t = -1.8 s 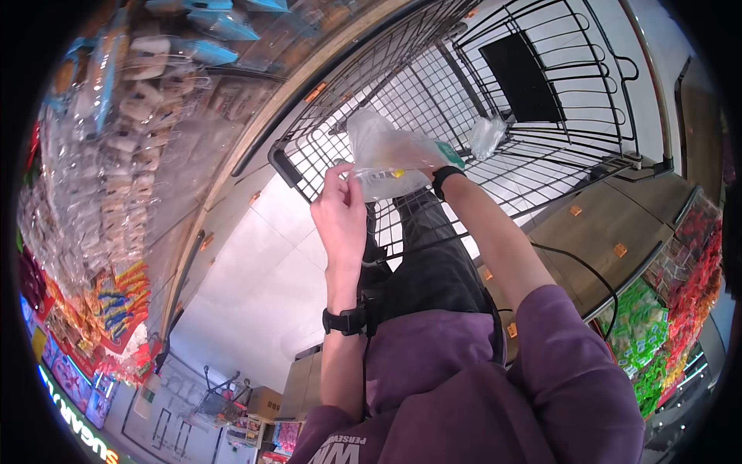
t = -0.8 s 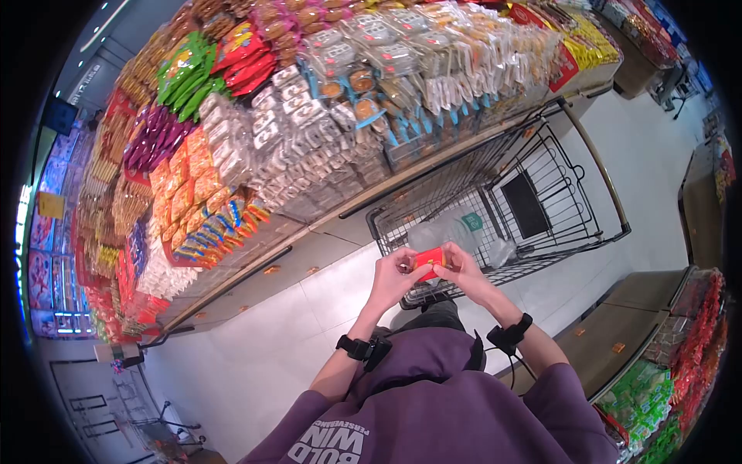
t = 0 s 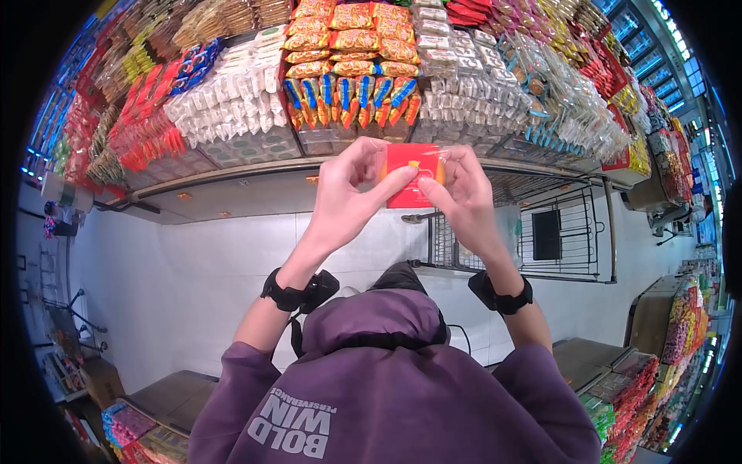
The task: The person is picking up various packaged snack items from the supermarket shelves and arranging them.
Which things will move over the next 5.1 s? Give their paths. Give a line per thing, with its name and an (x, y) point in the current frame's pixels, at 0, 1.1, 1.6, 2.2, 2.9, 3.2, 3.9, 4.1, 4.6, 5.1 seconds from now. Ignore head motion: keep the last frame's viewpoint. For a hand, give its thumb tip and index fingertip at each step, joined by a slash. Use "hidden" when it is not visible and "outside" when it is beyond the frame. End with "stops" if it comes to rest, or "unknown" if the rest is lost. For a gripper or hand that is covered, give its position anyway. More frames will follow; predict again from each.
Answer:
red-label round biscuit packet: (412, 175) (440, 21) (361, 16) (149, 122) (125, 120) (130, 111) (118, 100) stops
left hand: (404, 169)/(394, 157) (439, 22)/(429, 16) (361, 21)/(349, 21) (133, 128)/(153, 121) (113, 122)/(135, 115) (121, 113)/(143, 110) (111, 110)/(114, 106) (113, 113)/(118, 106) (112, 114)/(117, 103) (112, 120)/(118, 109)
right hand: (422, 179)/(431, 153) (443, 28)/(448, 20) (369, 23)/outside (151, 142)/(145, 110) (122, 135)/(124, 112) (127, 119)/(128, 102) (119, 108)/(118, 94) (119, 110)/(118, 96) (118, 106)/(122, 85) (130, 99)/(128, 88)

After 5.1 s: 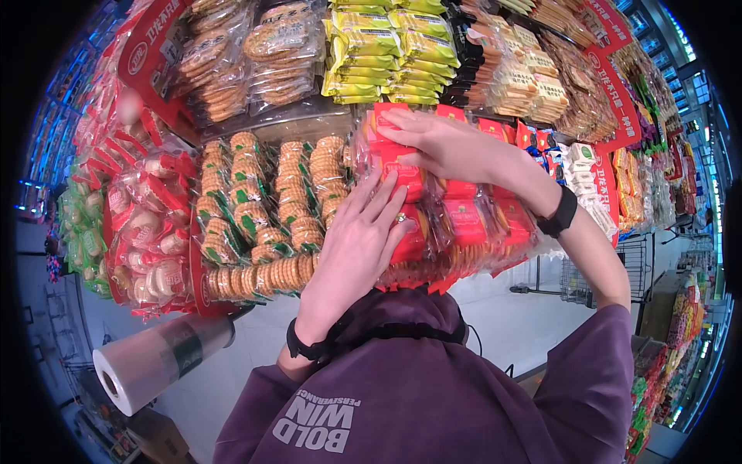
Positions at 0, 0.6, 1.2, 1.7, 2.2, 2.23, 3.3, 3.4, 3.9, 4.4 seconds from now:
red-label round biscuit packet: (400, 174) (409, 167) (430, 203) (404, 214) (408, 231) (408, 232) (433, 212) (438, 213) (447, 225) (455, 224)
left hand: (405, 225)/(399, 191) (364, 195)/(351, 164) (423, 236)/(412, 198) (421, 246)/(421, 222) (386, 244)/(392, 212) (388, 243)/(394, 213) (391, 219)/(399, 196) (409, 225)/(411, 198) (450, 244)/(441, 215) (448, 241)/(439, 197)
right hand: (408, 165)/(384, 128) (427, 202)/(424, 140) (450, 198)/(457, 162) (437, 216)/(438, 185) (454, 254)/(451, 240) (454, 253)/(452, 239) (455, 255)/(478, 203) (460, 254)/(485, 205) (459, 251)/(487, 227) (450, 278)/(508, 198)

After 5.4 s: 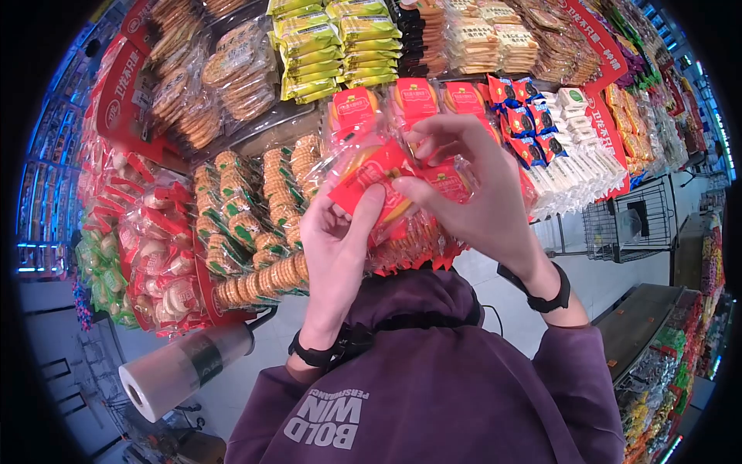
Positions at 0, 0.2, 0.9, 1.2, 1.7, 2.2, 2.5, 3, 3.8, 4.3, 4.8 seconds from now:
red-label round biscuit packet: (373, 180) (362, 176) (367, 159) (363, 154) stops
left hand: (375, 192)/(369, 164) (360, 187)/(350, 160) (351, 200)/(329, 169) (363, 205)/(353, 171) (361, 195)/(355, 169) (372, 190)/(367, 170) (513, 259)/(512, 249) (577, 303)/(583, 301) (612, 248)/(613, 250) (632, 233)/(632, 233) (633, 216)/(629, 216)
right hand: (402, 196)/(419, 130) (379, 225)/(388, 150) (380, 180)/(359, 129) (387, 171)/(366, 146) (391, 186)/(372, 159) (387, 218)/(380, 159) (510, 271)/(514, 230) (577, 299)/(584, 283) (621, 271)/(619, 262) (641, 249)/(641, 244) (622, 232)/(621, 236)

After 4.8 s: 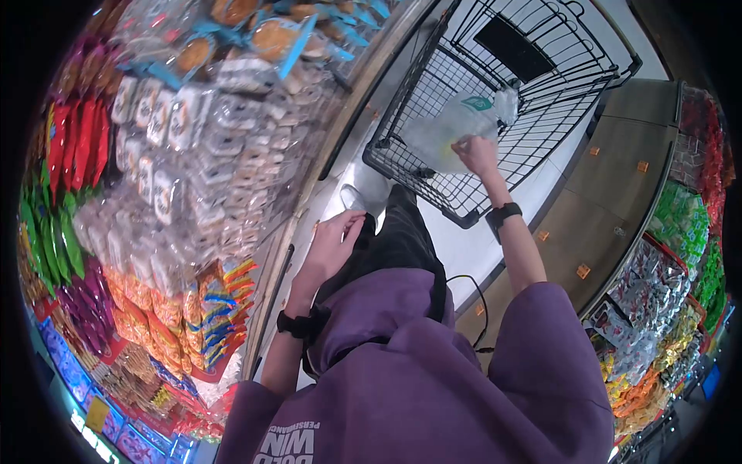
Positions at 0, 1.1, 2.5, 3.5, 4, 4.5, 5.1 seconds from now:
yellow lemon biscuit packet: (450, 151) hidden (331, 221) (250, 432) (239, 449) (187, 431) (176, 416)
clear plastic bag with green logo: (452, 132) (432, 151) (420, 173) stops
left hand: (360, 223)/(361, 215) (440, 173)/(437, 168) (294, 252)/(314, 232) (280, 437)/(268, 443) (248, 444)/(242, 450) (196, 427)/(187, 435) (174, 415)/(163, 412)
right hand: (450, 147)/(458, 147) (429, 139)/(425, 148) (331, 229)/(325, 204) (263, 429)/(252, 420) (248, 446)/(228, 436) (197, 427)/(186, 420) (184, 414)/(175, 407)

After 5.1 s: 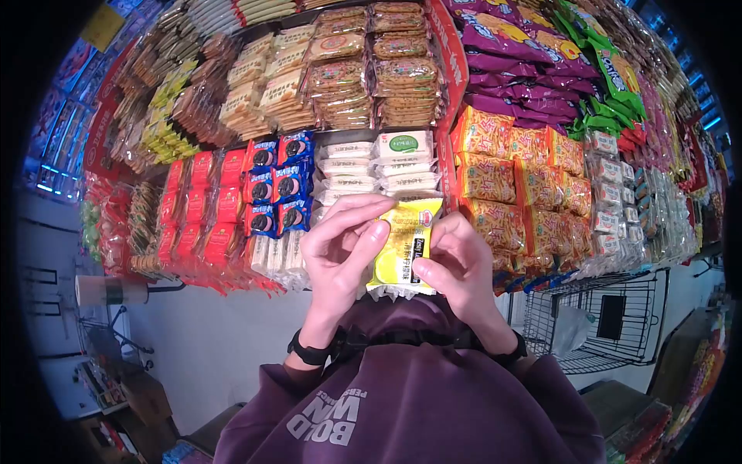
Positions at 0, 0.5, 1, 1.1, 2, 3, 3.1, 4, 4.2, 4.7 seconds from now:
yellow lemon biscuit packet: (405, 246) (420, 225) (404, 232) (405, 238) (361, 281) (357, 273) (333, 252) (385, 249) (393, 256) (384, 247)
left hand: (384, 235)/(384, 202) (429, 256)/(414, 176) (404, 260)/(382, 190) (400, 262)/(380, 194) (337, 262)/(374, 225) (330, 285)/(369, 223) (303, 275)/(342, 209) (359, 250)/(352, 232) (356, 257)/(364, 249) (361, 256)/(344, 223)
right hand: (412, 264)/(429, 244) (437, 236)/(437, 209) (395, 264)/(399, 213) (391, 267)/(399, 213) (366, 309)/(345, 238) (364, 314)/(350, 237) (368, 299)/(386, 222) (410, 254)/(405, 233) (422, 257)/(414, 242) (404, 264)/(423, 240)

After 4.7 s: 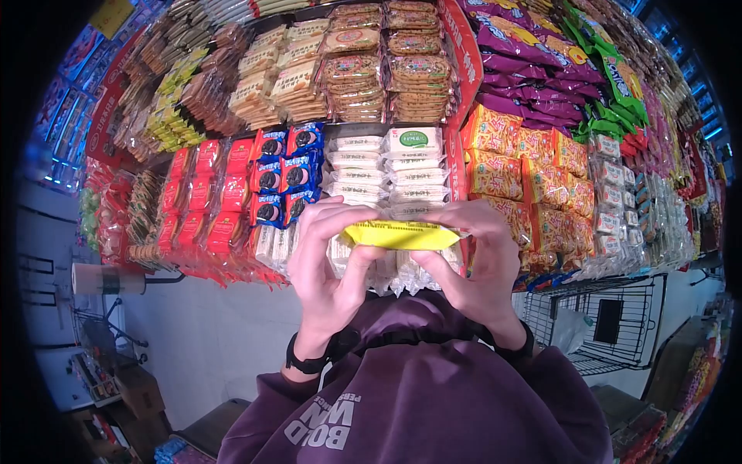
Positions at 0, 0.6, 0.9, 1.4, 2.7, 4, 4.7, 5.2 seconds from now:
yellow lemon biscuit packet: (401, 234) (394, 228) (391, 226) (345, 232) (127, 198) (154, 105) (159, 101) (159, 101)
left hand: (376, 244)/(362, 209) (398, 242)/(354, 179) (392, 239)/(357, 180) (356, 255)/(329, 184) (147, 254)/(136, 212) (141, 243)/(131, 218) (163, 247)/(162, 235) (209, 288)/(213, 279)
right hand: (419, 253)/(441, 227) (409, 245)/(418, 223) (403, 253)/(430, 206) (356, 261)/(373, 212) (140, 216)/(130, 184) (154, 110)/(168, 100) (124, 175)/(129, 136) (177, 267)/(182, 262)

